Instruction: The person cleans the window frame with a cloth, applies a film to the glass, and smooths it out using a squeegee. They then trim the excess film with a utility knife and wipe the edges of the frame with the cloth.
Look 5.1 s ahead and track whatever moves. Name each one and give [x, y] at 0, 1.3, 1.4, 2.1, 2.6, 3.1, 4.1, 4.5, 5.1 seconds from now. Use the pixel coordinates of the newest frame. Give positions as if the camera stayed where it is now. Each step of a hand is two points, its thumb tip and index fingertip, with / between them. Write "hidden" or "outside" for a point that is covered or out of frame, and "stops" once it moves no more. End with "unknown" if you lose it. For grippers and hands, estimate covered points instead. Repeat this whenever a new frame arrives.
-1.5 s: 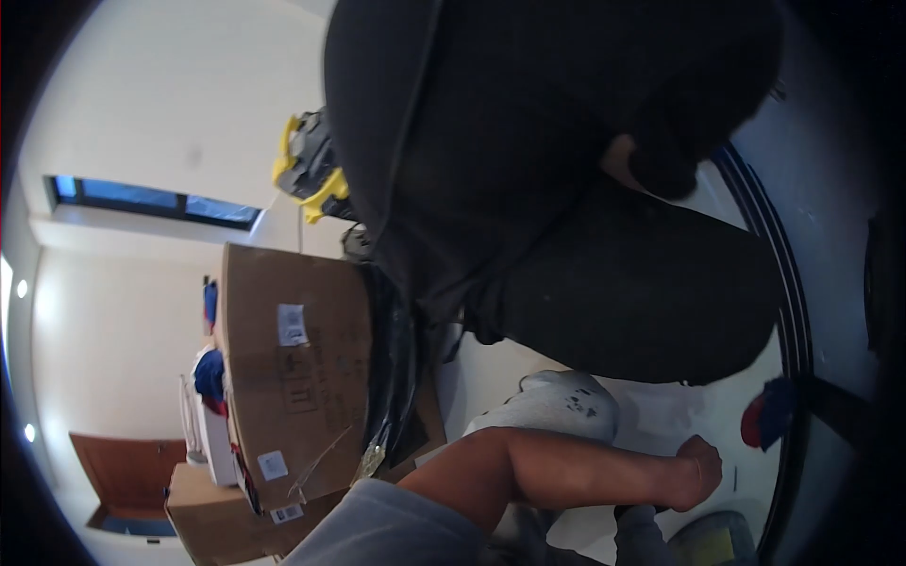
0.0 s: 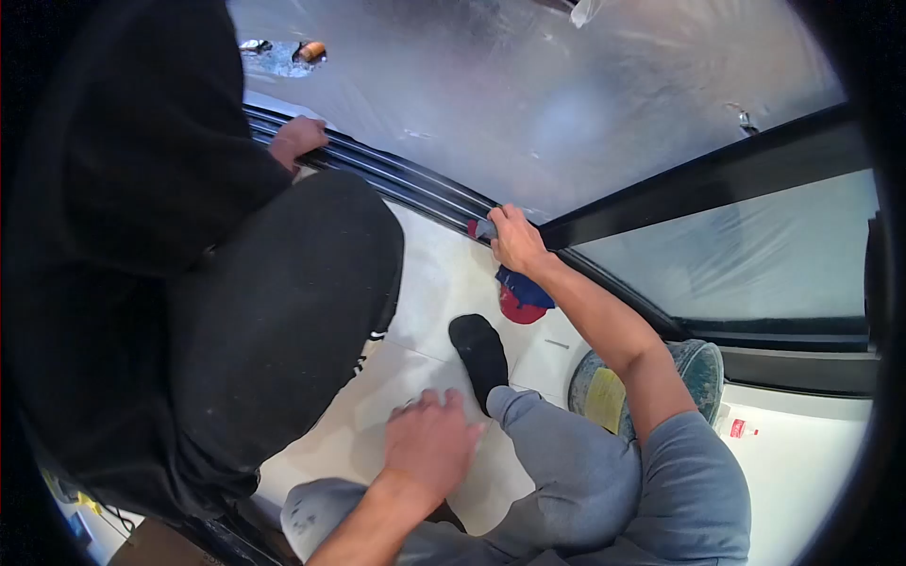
grey and red cloth: [483, 229] [486, 217] [493, 225] [488, 220] [429, 195] [421, 188] [404, 176] [444, 190] [351, 155]
left hand: [478, 425]/[451, 404] [439, 433]/[406, 412] [441, 434]/[407, 412] [432, 428]/[403, 403] [437, 422]/[409, 396] [420, 412]/[386, 392] [428, 413]/[393, 395] [436, 421]/[404, 403] [430, 401]/[397, 384]
right hand: [497, 240]/[496, 215] [492, 227]/[490, 210] [497, 233]/[496, 220] [492, 223]/[492, 212] [436, 198]/[436, 196] [428, 206]/[434, 184] [405, 188]/[412, 170] [442, 196]/[446, 188] [360, 166]/[360, 154]

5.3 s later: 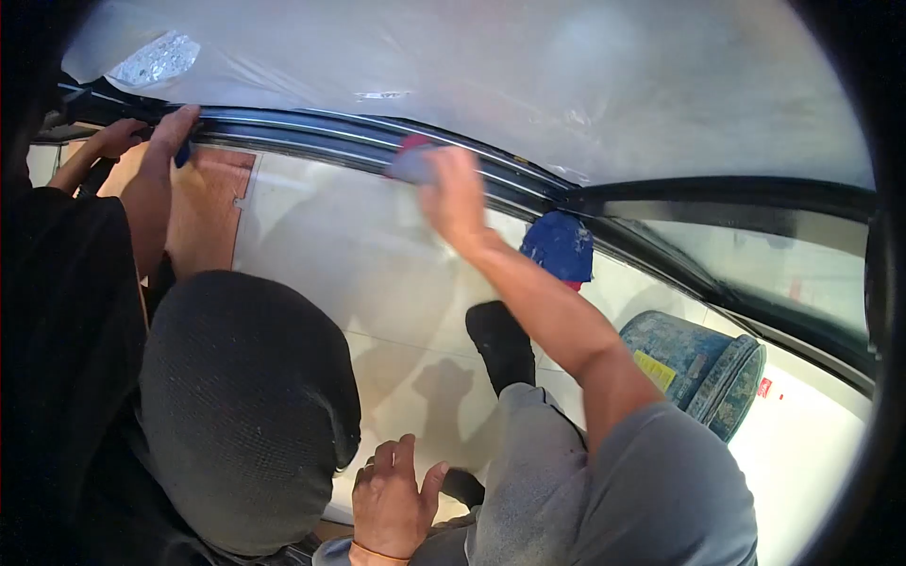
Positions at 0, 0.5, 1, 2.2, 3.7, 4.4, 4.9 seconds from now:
grey and red cloth: [412, 161] [512, 175] [347, 131] [492, 171] [437, 173] [461, 178] [478, 181]
left hand: [445, 470]/[409, 444] [447, 487]/[413, 459] [452, 482]/[415, 453] [450, 487]/[412, 461] [432, 487]/[398, 461] [419, 475]/[385, 446] [438, 480]/[407, 452]
right hand: [428, 184]/[424, 154] [514, 198]/[526, 177] [380, 149]/[374, 130] [492, 194]/[494, 173] [443, 181]/[449, 170] [319, 146]/[326, 146] [482, 194]/[488, 179]

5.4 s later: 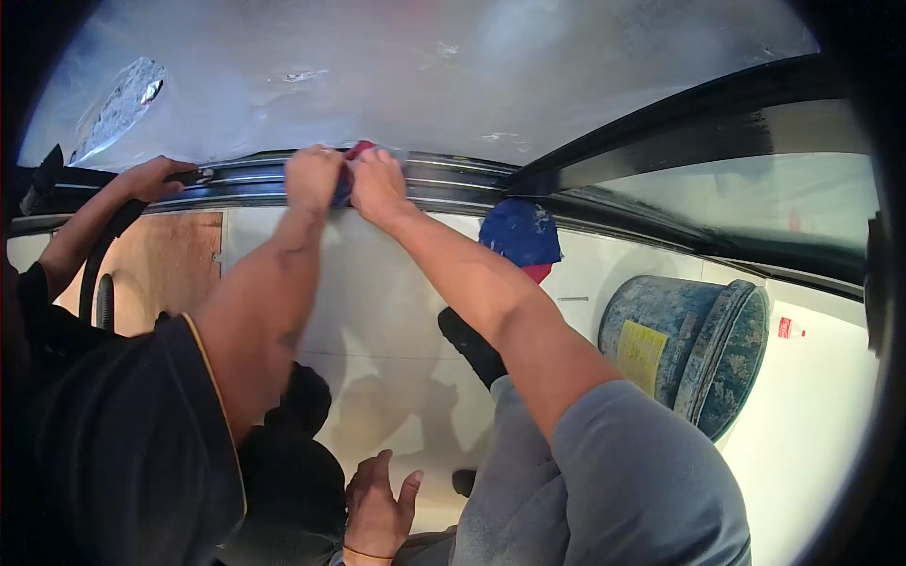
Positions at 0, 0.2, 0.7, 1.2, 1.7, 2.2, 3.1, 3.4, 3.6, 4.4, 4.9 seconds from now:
grey and red cloth: [360, 153] [333, 179] [455, 173] [431, 173] [266, 176] [375, 179] [748, 357] [744, 387] [735, 400] [730, 408] [754, 420]
left hand: [419, 476]/[386, 452] [428, 474]/[394, 447] [422, 483]/[389, 460] [412, 504]/[376, 480] [408, 483]/[368, 459] [430, 480]/[396, 461] [456, 471]/[428, 442] [486, 441]/[457, 413] [535, 447]/[507, 412] [619, 400]/[607, 370] [589, 404]/[572, 374]
right hand: [360, 179]/[356, 172] [360, 188]/[354, 176] [456, 195]/[466, 182] [434, 190]/[446, 176] [278, 175]/[281, 168] [374, 206]/[373, 196] [747, 386]/[753, 359] [740, 399]/[744, 389] [731, 415]/[735, 404] [731, 419]/[730, 406] [735, 431]/[754, 417]

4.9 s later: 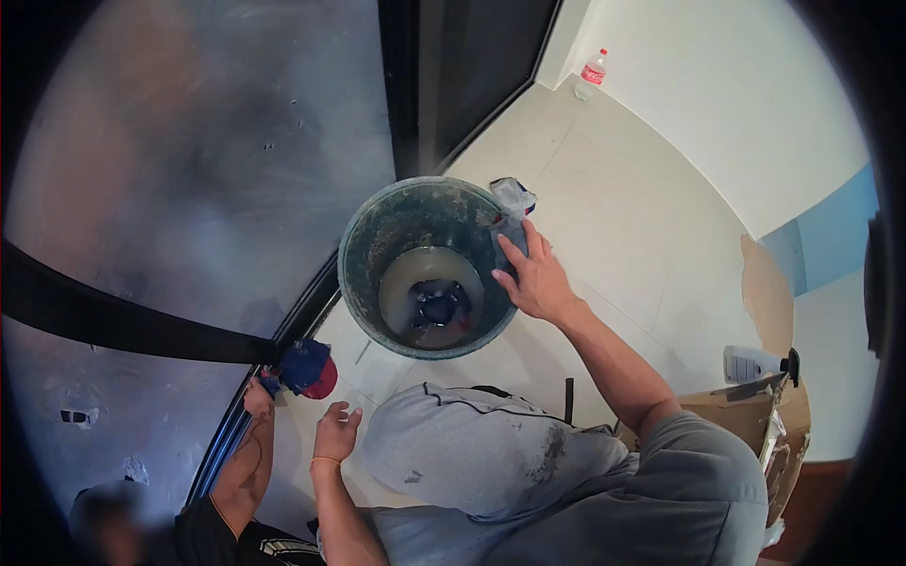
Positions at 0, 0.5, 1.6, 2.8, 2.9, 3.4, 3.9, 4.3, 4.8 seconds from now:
blue, red and grey cloth: [512, 195] [512, 195] hidden [234, 417] [238, 410] [258, 387] [248, 393] [257, 390] [255, 407]
left hand: [359, 411]/[345, 405] [363, 407]/[350, 400] [382, 336]/[341, 304] [335, 451]/[329, 446] [335, 454]/[326, 447] [340, 526]/[326, 523] [327, 522]/[315, 517] [331, 528]/[318, 521] [334, 551]/[322, 546]
right hand: [503, 271]/[507, 235] [518, 261]/[522, 238] [505, 197]/[512, 202] [222, 418]/[217, 414] [227, 409]/[223, 406] [252, 379]/[246, 378] [244, 406]/[223, 380] [257, 383]/[250, 390] [253, 407]/[249, 412]

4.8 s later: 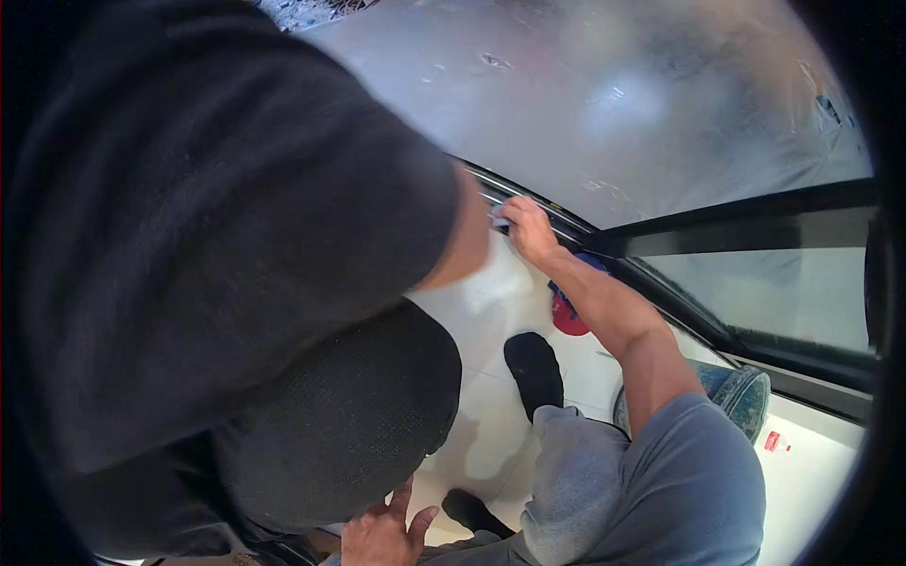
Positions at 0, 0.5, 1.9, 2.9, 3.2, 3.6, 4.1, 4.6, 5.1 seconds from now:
blue, red and grey cloth: [500, 216] [485, 182] [509, 206] [397, 171] [548, 226] [549, 235] [500, 191] [522, 218] [552, 205]
left hand: [434, 511]/[408, 472] [449, 486]/[419, 446] [460, 481]/[434, 438] [478, 475]/[454, 435] [472, 488]/[446, 449] [468, 486]/[454, 446] [492, 475]/[472, 433] [481, 486]/[462, 446] [482, 486]/[464, 442]
right hand: [513, 223]/[501, 215] [502, 170]/[500, 156] [526, 206]/[526, 196] [427, 185]/[425, 181] [558, 228]/[557, 224] [551, 244]/[551, 247] [514, 210]/[517, 197] [505, 231]/[507, 227] [553, 223]/[555, 220]

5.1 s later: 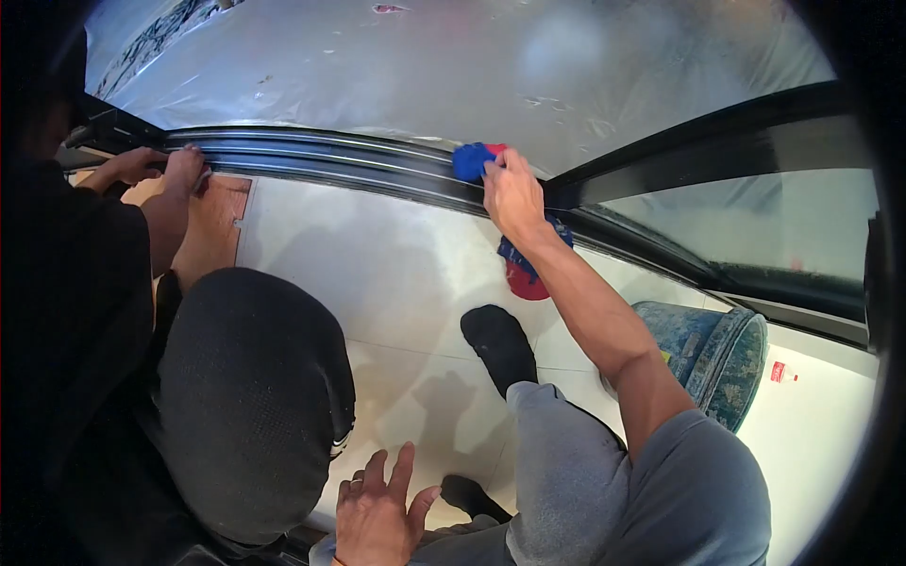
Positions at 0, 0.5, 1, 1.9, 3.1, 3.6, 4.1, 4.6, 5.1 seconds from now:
blue, red and grey cloth: [480, 161] [387, 155] [460, 193] [298, 164] [257, 152] [385, 158] [287, 147] [367, 168] [236, 154]
left hand: [433, 491]/[406, 447] [430, 489]/[398, 448] [422, 494]/[390, 461] [394, 363]/[342, 354] [557, 333]/[558, 309] [535, 312]/[536, 298] [374, 342]/[330, 340] [396, 352]/[337, 354] [399, 358]/[336, 351]
right hand: [484, 180]/[487, 177] [381, 177]/[386, 170] [465, 220]/[462, 209] [292, 170]/[298, 169] [254, 153]/[258, 154] [377, 164]/[379, 161] [292, 137]/[295, 135] [380, 183]/[380, 171] [246, 161]/[248, 158]

